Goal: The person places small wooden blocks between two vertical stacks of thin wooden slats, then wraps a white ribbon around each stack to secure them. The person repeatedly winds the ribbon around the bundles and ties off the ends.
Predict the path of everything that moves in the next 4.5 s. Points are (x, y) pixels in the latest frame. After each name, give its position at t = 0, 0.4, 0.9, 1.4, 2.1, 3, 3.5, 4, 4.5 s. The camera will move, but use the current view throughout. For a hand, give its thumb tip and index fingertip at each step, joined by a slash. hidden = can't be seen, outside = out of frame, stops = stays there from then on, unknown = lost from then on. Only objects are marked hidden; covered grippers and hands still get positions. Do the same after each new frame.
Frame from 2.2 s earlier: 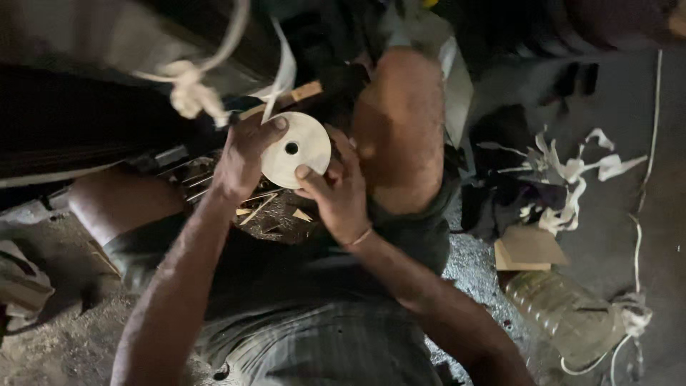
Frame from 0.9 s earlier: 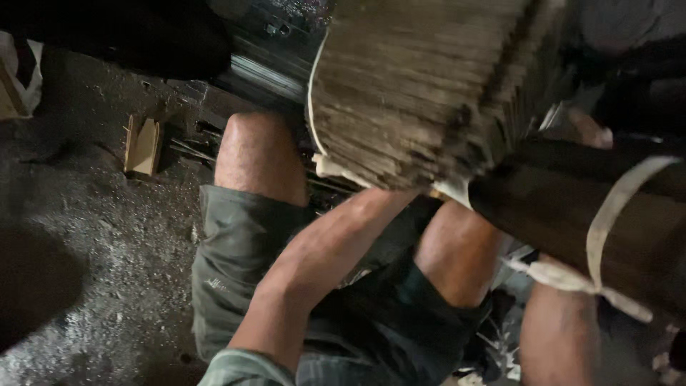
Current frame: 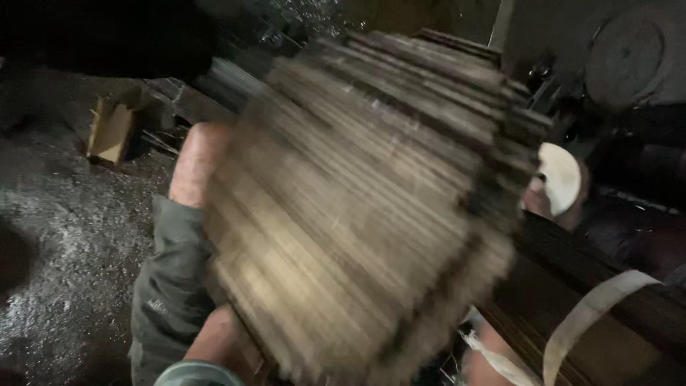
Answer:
roll of white ribbon: (555, 178) (533, 148) (531, 273) (407, 297) (394, 236) (493, 171) (538, 142) (562, 177) hidden
left hand: (443, 268)/(443, 217) (458, 209)/(458, 176) (409, 280)/(415, 224) (432, 296)/(416, 283) (403, 242)/(404, 218) (464, 150)/(453, 127) (488, 195)/(485, 162) (462, 223)/(472, 190) (414, 192)/(417, 164)
right hand: (508, 214)/(544, 206) (515, 193)/(561, 187) (509, 278)/(550, 280) (393, 319)/(418, 306) (387, 258)/(430, 224) (549, 154)/(584, 141) (530, 162)/(571, 150) (495, 210)/(535, 201) (520, 164)/(573, 155)

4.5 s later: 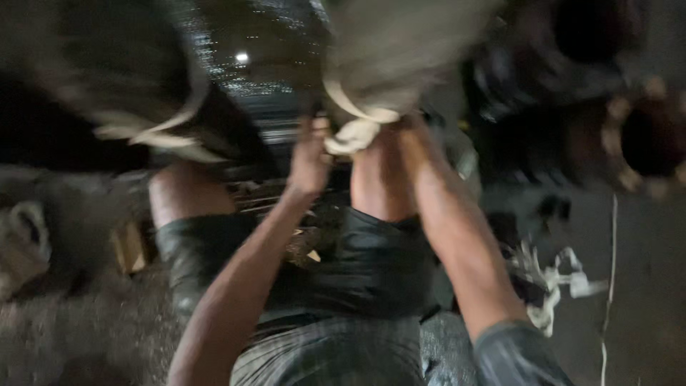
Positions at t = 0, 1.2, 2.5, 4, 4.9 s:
roll of white ribbon: hidden (329, 191) hidden (368, 27) (397, 216)
left hand: (321, 132)/(319, 118) (326, 174)/(331, 175) (341, 86)/(325, 80) (371, 172)/(314, 88) (376, 192)/(357, 154)
right hand: (371, 61)/(401, 29) (331, 207)/(343, 166) (406, 35)/(420, 7) (384, 55)/(408, 24) (388, 227)/(425, 201)

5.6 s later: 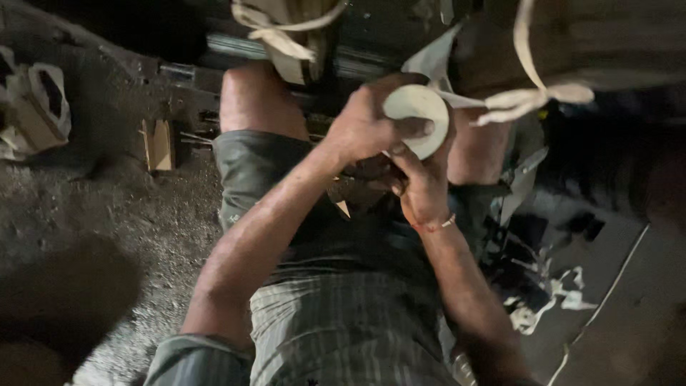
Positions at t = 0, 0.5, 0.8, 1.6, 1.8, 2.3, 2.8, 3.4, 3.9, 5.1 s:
roll of white ribbon: (415, 121) (420, 78) (460, 34) outside outside outside hidden hidden (556, 49) (422, 106)
left hand: (425, 124)/(418, 80) (429, 74)/(409, 45) (445, 25)/(425, 5) (485, 112)/outside (507, 123)/outside (499, 111)/outside (502, 101)/outside (528, 96)/outside (407, 116)/(402, 88) (425, 99)/(422, 61)
right hand: (396, 142)/(426, 106) (408, 151)/(428, 115) (550, 86)/(558, 62) (526, 4)/outside (522, 69)/(546, 40) (513, 6)/outside (494, 17)/outside (493, 0)/outside (542, 55)/(596, 52) (411, 136)/(435, 99)

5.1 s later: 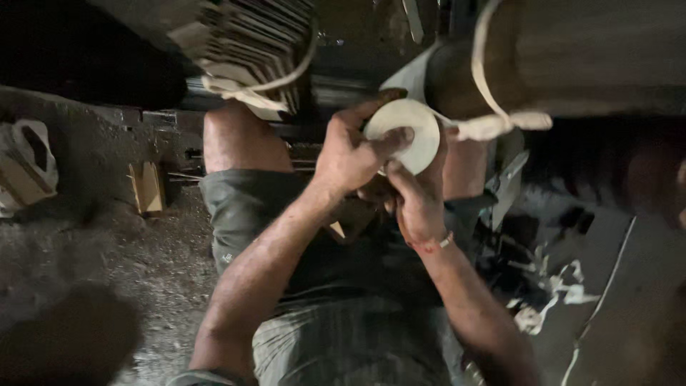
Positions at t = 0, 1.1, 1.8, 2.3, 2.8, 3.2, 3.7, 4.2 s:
roll of white ribbon: (403, 136) outside (559, 8) (539, 89) (517, 180) (423, 194) (398, 160) (393, 73)
left hand: (405, 131)/(398, 94) outside (480, 125)/(468, 5) (448, 155)/(427, 12) (438, 190)/(406, 125) (426, 175)/(427, 145) (409, 138)/(406, 114) (405, 60)/(381, 37)
right hand: (396, 166)/(415, 127) outside (511, 71)/(529, 50) (502, 28)/outside (504, 189)/(551, 171) (433, 205)/(450, 186) (486, 130)/(496, 126) (429, 167)/(426, 156)

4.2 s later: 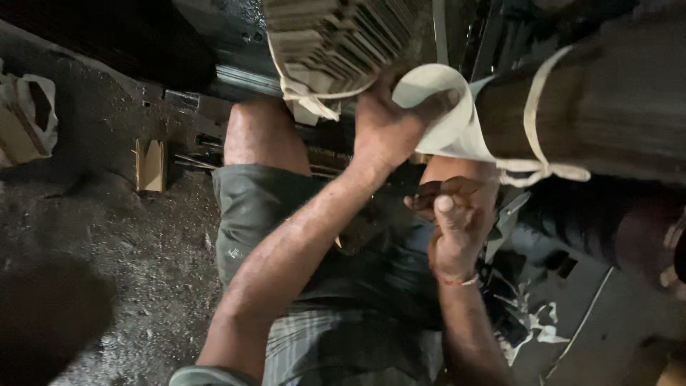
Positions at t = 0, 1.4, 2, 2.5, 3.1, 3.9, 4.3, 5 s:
roll of white ribbon: (433, 105) (580, 47) (582, 23) (561, 80) (499, 220) (417, 229) (409, 157) (438, 98)
left hand: (450, 96)/(427, 68) (539, 178)/(555, 37) (524, 156)/(539, 7) (445, 193)/(426, 96) (477, 203)/(462, 196) (437, 215)/(431, 201) (433, 151)/(423, 126) (461, 91)/(430, 65)
right hand: (450, 201)/(447, 189) (579, 87)/(585, 73) (534, 78)/(553, 58) (553, 80)/(607, 74) (489, 237)/(518, 225) (497, 148)/(526, 154) (554, 180)/(547, 180) (439, 141)/(468, 110)

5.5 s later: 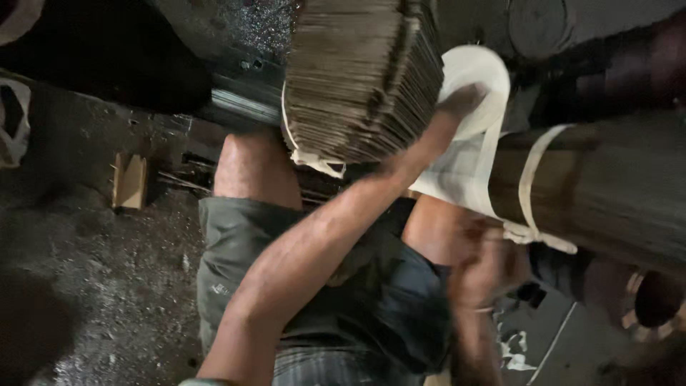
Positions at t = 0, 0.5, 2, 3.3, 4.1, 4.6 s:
roll of white ribbon: (472, 88) (545, 80) (529, 103) (438, 296) (410, 231) (426, 206)
left hand: (485, 92)/(473, 85) (555, 70)/(519, 61) (439, 236)/(456, 120) (440, 268)/(439, 231) (434, 216)/(436, 194) (450, 186)/(450, 169)
right hand: (496, 226)/(487, 215) (544, 79)/(537, 70) (512, 112)/(559, 92) (479, 290)/(505, 284) (539, 247)/(531, 248) (447, 274)/(455, 246)

